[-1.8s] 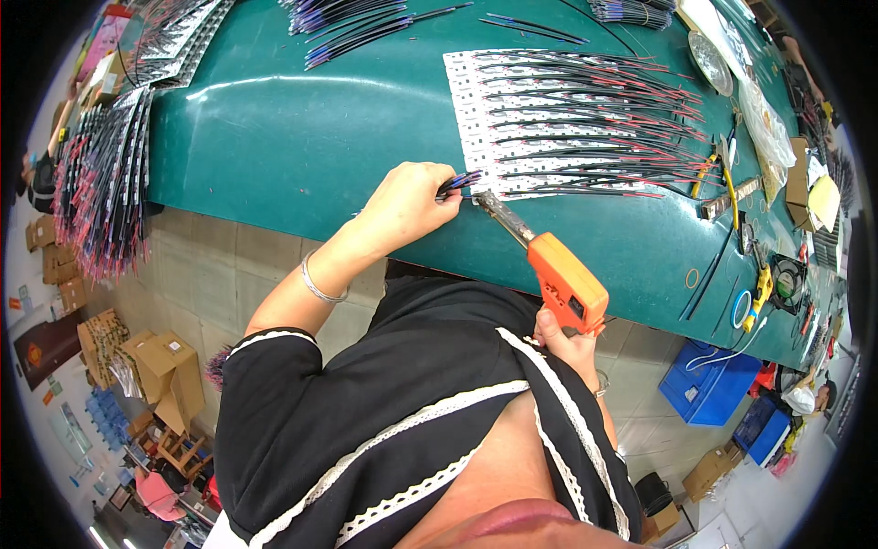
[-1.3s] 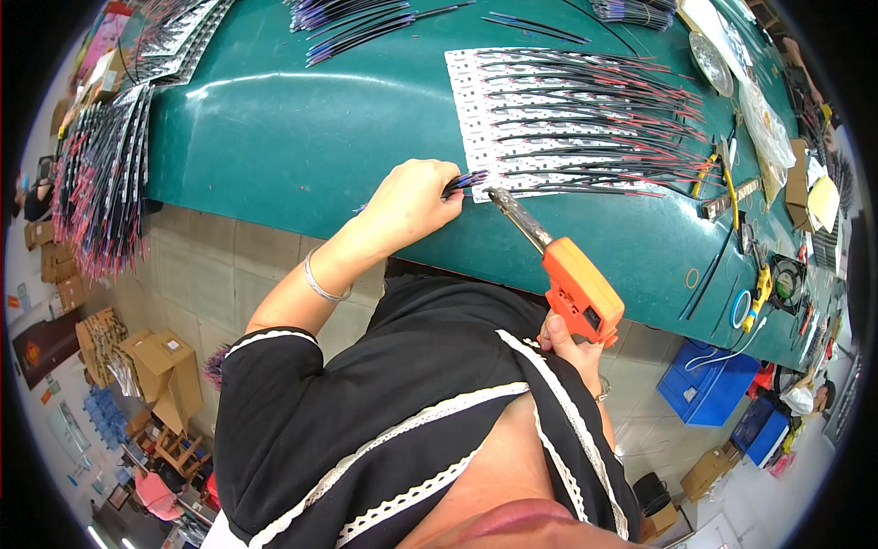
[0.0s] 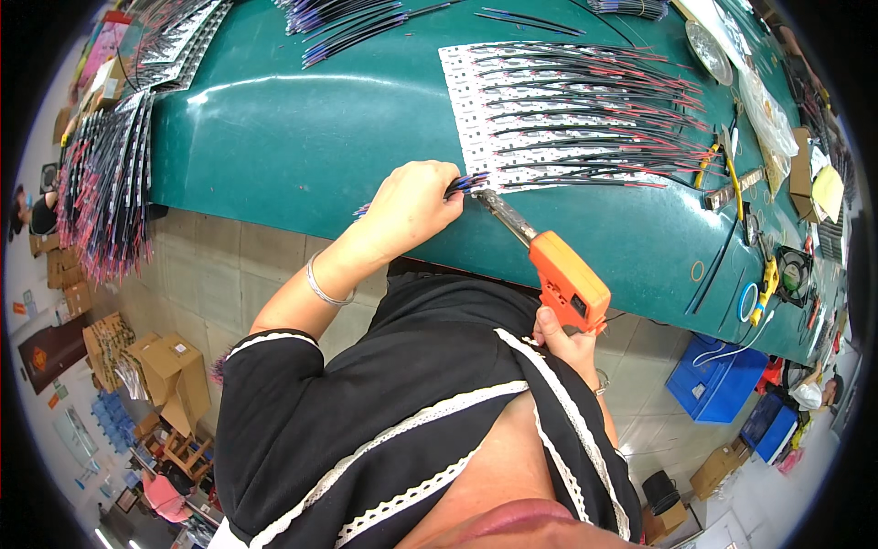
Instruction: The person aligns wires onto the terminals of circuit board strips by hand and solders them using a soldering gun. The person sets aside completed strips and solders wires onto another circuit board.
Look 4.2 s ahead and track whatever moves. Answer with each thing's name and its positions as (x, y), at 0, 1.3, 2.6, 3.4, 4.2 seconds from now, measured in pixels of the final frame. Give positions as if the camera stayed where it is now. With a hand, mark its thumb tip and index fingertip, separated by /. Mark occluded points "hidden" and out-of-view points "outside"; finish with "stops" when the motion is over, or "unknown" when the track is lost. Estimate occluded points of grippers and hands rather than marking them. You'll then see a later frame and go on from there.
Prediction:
orange soldering gun: (562, 274) (578, 262) (555, 258) (566, 263) (566, 264)
bunch of black wires with blue tips: (427, 194) (407, 163) (416, 175) stops
left hand: (458, 193)/(447, 187) (440, 162)/(427, 152) (450, 174)/(431, 175) stops

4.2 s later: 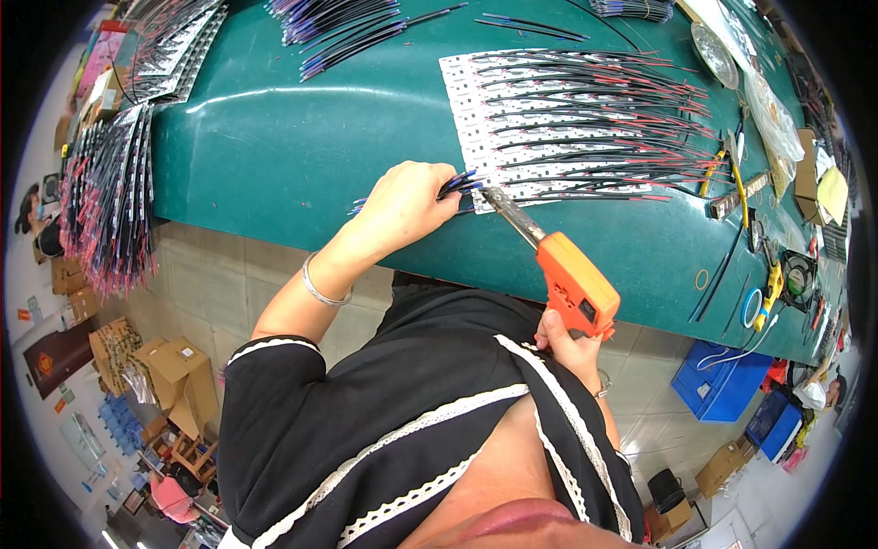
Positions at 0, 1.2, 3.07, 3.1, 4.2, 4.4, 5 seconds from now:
orange soldering gun: (569, 277) (571, 257) (561, 261) (560, 261) (603, 242) (602, 239) (593, 232)
bunch of black wires with blue tips: (421, 192) (412, 179) (415, 187) (411, 185) (252, 111) (279, 114) (353, 82)
left hand: (457, 193)/(440, 192) (446, 177)/(432, 173) (447, 182)/(444, 177) unknown
right hand: (545, 313)/(548, 291) (543, 296)/(547, 276) (537, 296)/(541, 278) (536, 296)/(541, 278) (574, 276)/(572, 262) (573, 274)/(570, 251) (564, 268)/(563, 246)

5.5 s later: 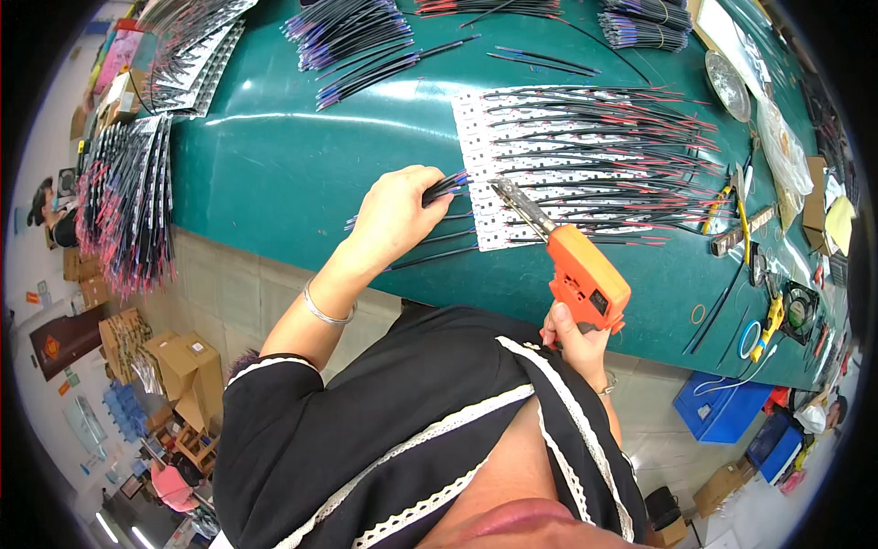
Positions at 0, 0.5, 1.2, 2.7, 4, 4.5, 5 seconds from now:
orange soldering gun: (582, 272) (564, 273) (548, 278) (586, 276) (564, 253) (548, 259) (572, 260)
right hand: (554, 306)/(555, 284) (540, 309)/(543, 287) (527, 310)/(542, 289) (556, 309)/(555, 293) (540, 289)/(541, 272) (526, 291)/(540, 272) (541, 294)/(546, 279)

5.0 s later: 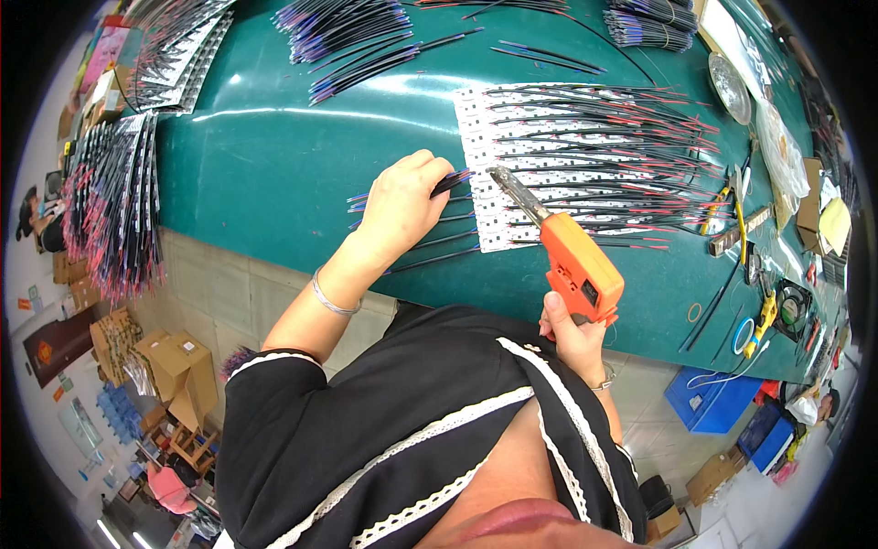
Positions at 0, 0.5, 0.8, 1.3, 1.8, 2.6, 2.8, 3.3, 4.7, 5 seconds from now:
orange soldering gun: (575, 261) (557, 259) (552, 263) (553, 262) (573, 260) (563, 260) (575, 262) (593, 246) (557, 237) (542, 245)
bunch of black wires with blue tips: (414, 191) (416, 189) (416, 190) (416, 188) (414, 185) (416, 176) (415, 175) (385, 109) (408, 172) (407, 172)
left hand: (448, 182)/(446, 175) (450, 182)/(447, 175) (450, 181)/(447, 174) (450, 181)/(448, 174) (451, 181)/(447, 173) (455, 181)/(451, 170) (454, 181)/(450, 170) (419, 106)/(417, 104) (452, 164)/(445, 156) (452, 164)/(446, 157)
right hand: (544, 295)/(548, 280) (535, 293)/(537, 281) (528, 296)/(535, 279) (531, 293)/(540, 275) (542, 296)/(547, 274) (536, 294)/(541, 280) (546, 295)/(548, 276) (565, 279)/(563, 271) (532, 272)/(536, 260) (520, 279)/(536, 258)

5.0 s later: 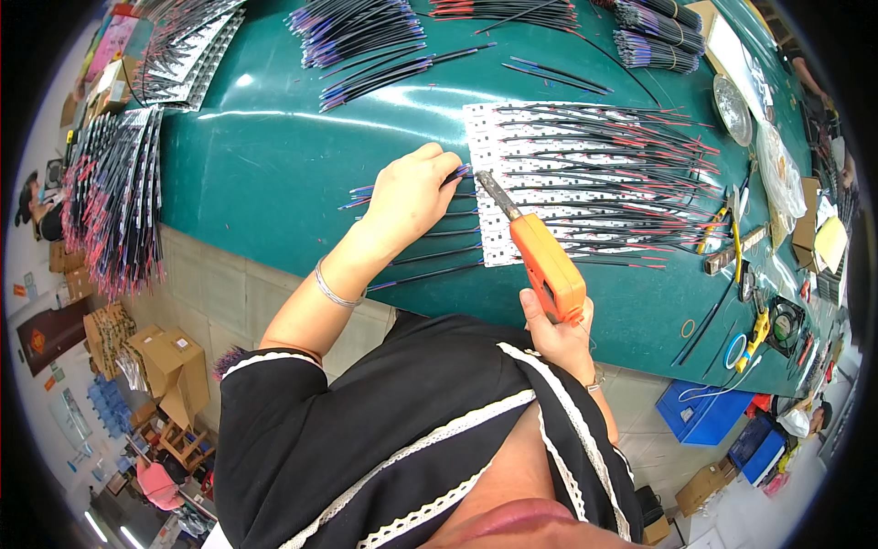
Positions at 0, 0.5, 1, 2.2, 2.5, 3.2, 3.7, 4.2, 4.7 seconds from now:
orange soldering gun: (543, 261) (574, 261) (563, 259) (591, 251) (611, 253) (619, 247) (587, 242) (571, 249) (542, 260)
bunch of black wires with blue tips: (413, 184) (413, 184) (414, 181) (420, 196) (344, 113) (409, 111) (413, 181) (421, 186) (422, 185)
left hand: (458, 178)/(452, 171) (458, 177)/(455, 169) (459, 179)/(453, 174) (463, 192)/(453, 186) (375, 83)/(396, 86) (431, 106)/(427, 100) (453, 172)/(447, 161) (455, 179)/(451, 170) (457, 178)/(452, 171)
right hand: (521, 294)/(537, 273) (543, 296)/(552, 273) (537, 293)/(541, 275) (566, 281)/(564, 276) (583, 280)/(580, 284) (592, 276)/(589, 281) (561, 278)/(564, 261) (548, 281)/(549, 276) (525, 292)/(544, 269)

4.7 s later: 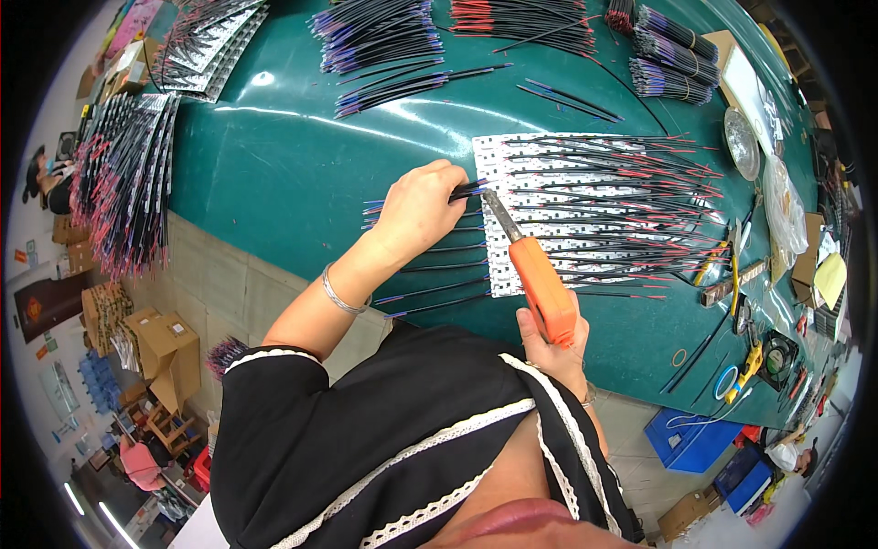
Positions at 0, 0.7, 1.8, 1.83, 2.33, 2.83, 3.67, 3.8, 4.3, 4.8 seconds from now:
orange soldering gun: (539, 281) (571, 279) (608, 266) (609, 264) (598, 254) (573, 253) (559, 254) (556, 254) (554, 261) (568, 260)
bunch of black wires with blue tips: (428, 199) (429, 199) (429, 200) (426, 201) (418, 158) (420, 181) stops
left hand: (463, 194)/(459, 188) (464, 198)/(460, 188) (463, 197)/(452, 190) (463, 196)/(451, 190) (452, 155)/(448, 144) (463, 174)/(451, 170) stops
right hand: (520, 311)/(540, 290) (542, 309)/(547, 295) (578, 295)/(575, 283) (579, 294)/(576, 280) (568, 286)/(568, 278) (545, 288)/(551, 271) (537, 286)/(543, 278) (532, 287)/(542, 270) (529, 292)/(544, 273) (543, 291)/(546, 288)

